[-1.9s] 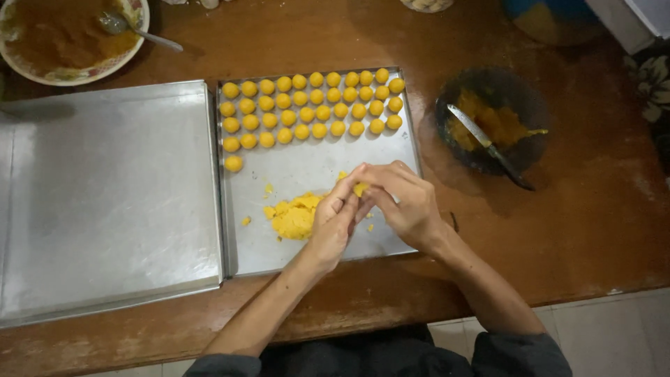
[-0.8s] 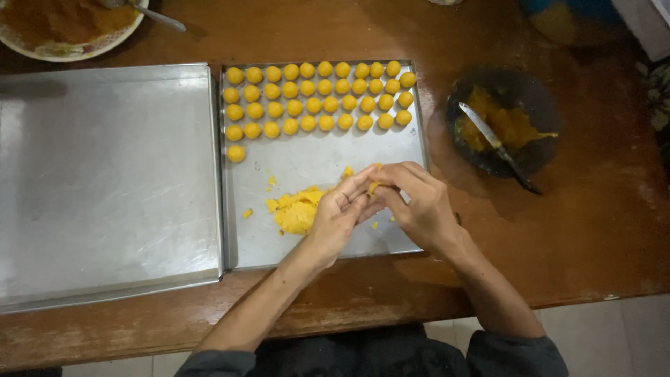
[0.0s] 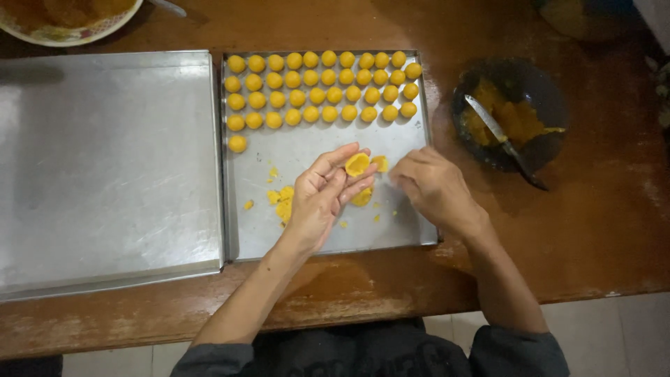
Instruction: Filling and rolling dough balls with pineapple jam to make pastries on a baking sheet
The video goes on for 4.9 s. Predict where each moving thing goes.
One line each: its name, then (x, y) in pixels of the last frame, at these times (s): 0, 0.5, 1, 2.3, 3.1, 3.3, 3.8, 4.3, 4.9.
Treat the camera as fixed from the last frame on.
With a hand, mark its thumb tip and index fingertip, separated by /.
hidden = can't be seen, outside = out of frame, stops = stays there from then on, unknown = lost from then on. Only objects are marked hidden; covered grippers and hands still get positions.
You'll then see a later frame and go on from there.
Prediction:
black-handled knife: (505, 142) (505, 142) (505, 142) (559, 107) (580, 86) (597, 71) (581, 44) outside (525, 130)
upside-down metal baking pan: (657, 15) (657, 15) (657, 15) (657, 15) (657, 15) (657, 15) (657, 15) outside outside
left hand: (345, 171)/(355, 146) (332, 163)/(344, 141) (332, 162)/(347, 143) (346, 171)/(360, 155) (348, 171)/(359, 156) (350, 173)/(361, 158) (348, 173)/(357, 157) (347, 172)/(357, 156) (354, 176)/(361, 156)
right hand: (397, 179)/(395, 180) (349, 234)/(350, 220) (349, 226)/(360, 231) (577, 129)/(563, 113) (594, 99)/(582, 84) (579, 77)/(598, 64) (567, 55)/outside outside (535, 138)/(526, 125)

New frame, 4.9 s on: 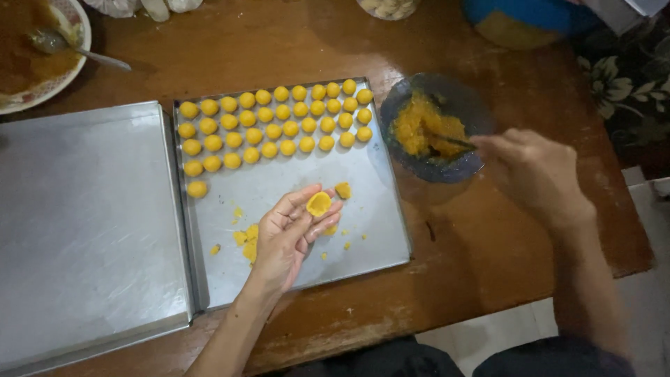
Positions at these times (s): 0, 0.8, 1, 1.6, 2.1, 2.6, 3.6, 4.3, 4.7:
yellow dough piece shaped into a filled ball: (318, 204) (320, 204) (320, 204) (321, 204) (323, 205) (318, 200) (303, 194) (310, 198) (310, 197)
black-handled knife: (473, 146) (455, 159) (461, 159) (457, 172) (450, 175) (410, 185) (423, 150) (462, 176) (459, 174)
left hand: (313, 212)/(319, 191) (314, 214)/(320, 191) (313, 213)/(321, 192) (315, 214)/(322, 191) (316, 214)/(323, 190) (310, 210)/(318, 185) (300, 208)/(305, 179) (306, 210)/(310, 185) (307, 208)/(312, 185)
right hand: (484, 152)/(474, 141) (468, 164)/(454, 160) (478, 163)/(464, 162) (479, 185)/(467, 177) (458, 178)/(453, 172) (432, 189)/(418, 177) (439, 159)/(428, 147) (480, 180)/(465, 173) (478, 181)/(460, 173)

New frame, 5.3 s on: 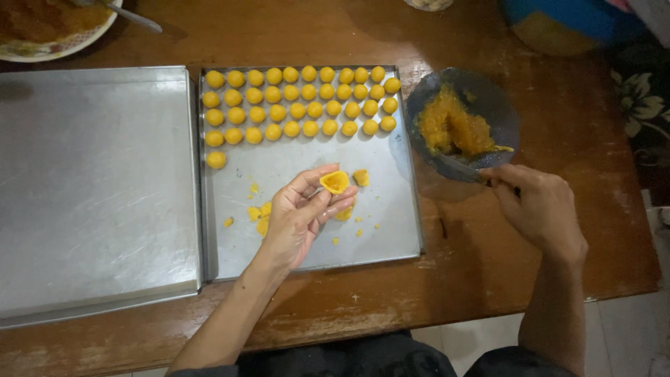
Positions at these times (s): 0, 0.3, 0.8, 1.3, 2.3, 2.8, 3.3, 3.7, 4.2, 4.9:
yellow dough piece shaped into a filled ball: (335, 182) (339, 186) (342, 187) (332, 184) (345, 200) (351, 208) (339, 198) (339, 197) (345, 205) (355, 209)
black-handled knife: (484, 178) (451, 183) (401, 195) (459, 145) (459, 157) stops
left hand: (331, 193)/(338, 168) (335, 196)/(344, 174) (340, 198)/(345, 173) (329, 194)/(336, 168) (343, 200)/(347, 178) (349, 206)/(356, 187) (334, 199)/(343, 181) (340, 204)/(346, 178) (338, 203)/(351, 184) (354, 213)/(359, 189)
right hand: (496, 182)/(485, 172) (471, 189)/(455, 178) (420, 198)/(407, 206) (473, 162)/(466, 145) (349, 207)/(349, 191) (353, 209)/(353, 202) (361, 197)/(354, 191) (345, 210)/(358, 207) (358, 201)/(351, 204) (369, 217)/(371, 203)

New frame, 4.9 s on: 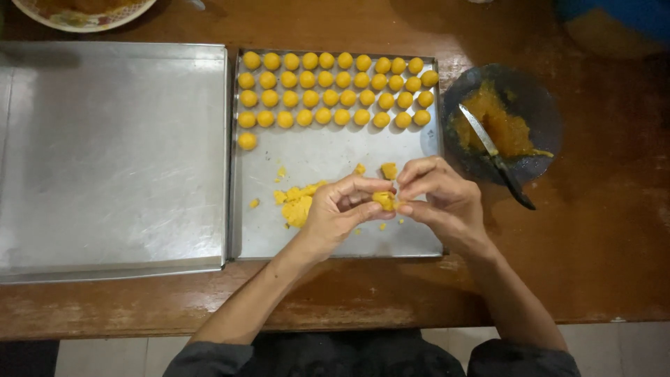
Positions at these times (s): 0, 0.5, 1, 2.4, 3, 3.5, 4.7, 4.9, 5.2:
yellow dough piece shaped into a filled ball: (384, 200) (379, 201) (386, 201) (377, 200) hidden hidden (356, 197) stops
left hand: (383, 204)/(390, 181) (381, 202)/(387, 185) (383, 205)/(393, 184) (375, 192)/(393, 171) (247, 133)/(318, 106) (270, 137)/(336, 121) (361, 196)/(371, 180) (359, 197)/(369, 181) (355, 195)/(365, 168)
right hand: (398, 210)/(401, 196) (381, 209)/(382, 192) (395, 219)/(387, 185) (378, 202)/(374, 188) (302, 250)/(286, 184) (283, 289)/(263, 222) (344, 215)/(350, 180) (351, 212)/(353, 186) (354, 219)/(358, 184)

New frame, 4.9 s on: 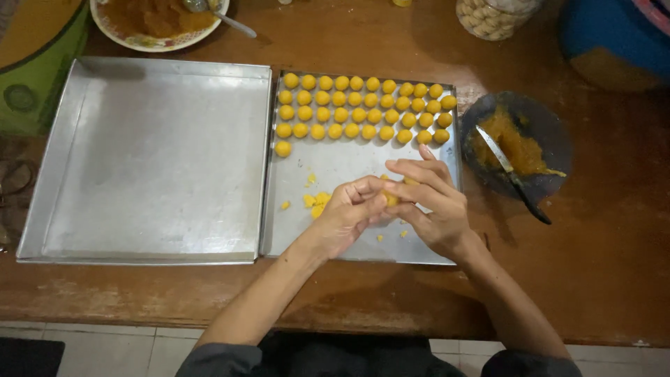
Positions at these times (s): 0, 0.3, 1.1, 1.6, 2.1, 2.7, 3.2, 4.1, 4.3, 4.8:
yellow dough piece shaped into a filled ball: (390, 197) (387, 197) (378, 185) (378, 187) (379, 186) (386, 191) (397, 205) (396, 206) (399, 203) (392, 209)
left hand: (389, 197)/(398, 184) (386, 194)/(394, 173) (373, 186)/(385, 169) (370, 186)/(383, 166) (370, 185)/(382, 170) (384, 196)/(391, 174) (398, 209)/(404, 190) (391, 208)/(400, 192) (388, 199)/(406, 188) (389, 197)/(410, 189)
right hand: (383, 209)/(386, 184) (386, 214)/(390, 182) (400, 201)/(391, 188) (392, 206)/(393, 200) (407, 191)/(399, 196) (410, 198)/(414, 187) (401, 208)/(400, 194) (393, 224)/(395, 191) (401, 217)/(401, 184) (395, 213)/(395, 193)

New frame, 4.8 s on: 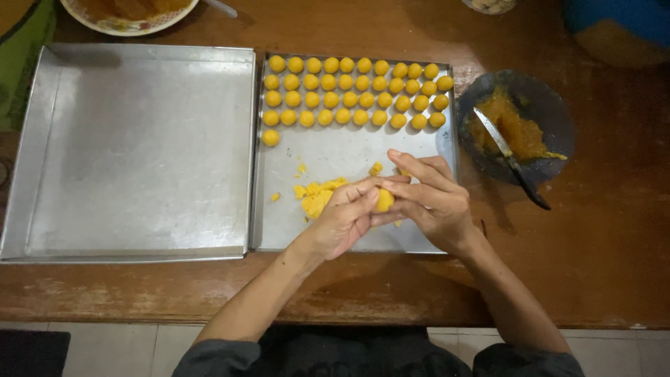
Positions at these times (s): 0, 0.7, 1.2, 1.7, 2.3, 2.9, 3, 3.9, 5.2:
yellow dough piece shaped into a filled ball: (383, 200) (385, 189) (384, 191) hidden hidden hidden (330, 188) (369, 187) (334, 195)
left hand: (380, 188)/(402, 178) (379, 187)/(391, 162) (387, 192)/(392, 176) (332, 146)/(387, 133) (306, 125)/(369, 108) (301, 131)/(366, 116) (290, 131)/(354, 112) (366, 176)/(378, 173) (297, 146)/(349, 125)
right hand: (386, 205)/(385, 184) (378, 213)/(390, 166) (377, 212)/(380, 183) (337, 270)/(318, 203) (335, 288)/(300, 217) (328, 271)/(302, 206) (341, 241)/(326, 179) (354, 203)/(359, 167) (325, 268)/(313, 212)

